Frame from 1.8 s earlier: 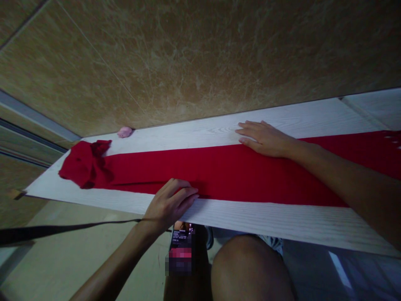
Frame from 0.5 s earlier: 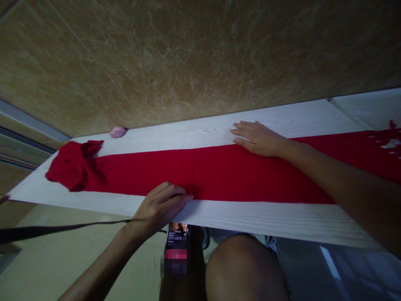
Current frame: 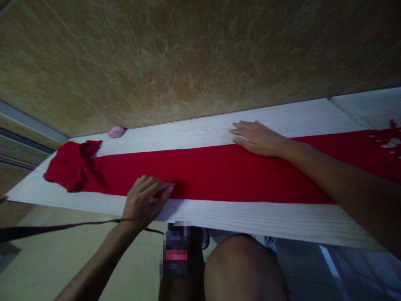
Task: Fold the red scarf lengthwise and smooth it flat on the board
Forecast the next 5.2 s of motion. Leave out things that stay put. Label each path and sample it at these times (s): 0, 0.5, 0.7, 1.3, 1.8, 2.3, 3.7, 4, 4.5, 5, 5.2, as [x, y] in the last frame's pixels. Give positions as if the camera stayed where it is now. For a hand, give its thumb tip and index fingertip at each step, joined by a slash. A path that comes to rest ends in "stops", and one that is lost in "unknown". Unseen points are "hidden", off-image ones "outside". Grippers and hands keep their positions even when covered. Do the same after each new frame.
red scarf: [216, 172] [218, 172] [220, 172] [222, 171] [219, 173] [222, 166] stops
left hand: [169, 186]/[172, 187] [148, 169]/[149, 157] [129, 164]/[127, 158] [117, 165]/[114, 160] [193, 162]/[198, 149] [234, 210]/[236, 194] [226, 199]/[226, 195] stops

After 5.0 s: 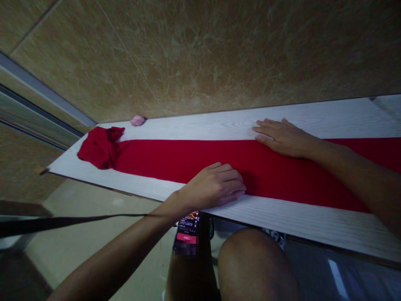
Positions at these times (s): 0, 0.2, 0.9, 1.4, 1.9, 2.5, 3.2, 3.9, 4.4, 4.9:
red scarf: [239, 163] [239, 163] [238, 163] [238, 165] [239, 165] [238, 165] [236, 166] [229, 173] [233, 176] [231, 177]
left hand: [244, 193]/[242, 191] [245, 192]/[242, 190] [245, 192]/[249, 185] [245, 193]/[244, 192] [244, 194]/[244, 193] [244, 197]/[245, 195] [236, 168]/[236, 147] [239, 152]/[239, 140] [241, 160]/[246, 145] [242, 162]/[245, 144]
right hand: [254, 138]/[249, 130] [254, 138]/[249, 131] [254, 137]/[248, 131] [254, 138]/[248, 131] [253, 138]/[248, 131] [253, 139]/[248, 131] [243, 156]/[240, 138] [246, 150]/[246, 138] [247, 161]/[245, 142] [237, 161]/[238, 138]

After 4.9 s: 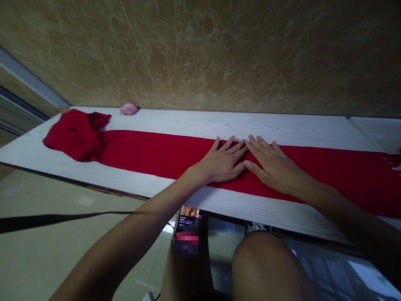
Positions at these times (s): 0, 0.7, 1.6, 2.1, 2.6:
left hand: [249, 163]/[250, 145] [242, 165]/[241, 145] [245, 168]/[239, 144] unknown
right hand: [243, 162]/[243, 140] [240, 164]/[242, 142] [250, 169]/[252, 148] stops

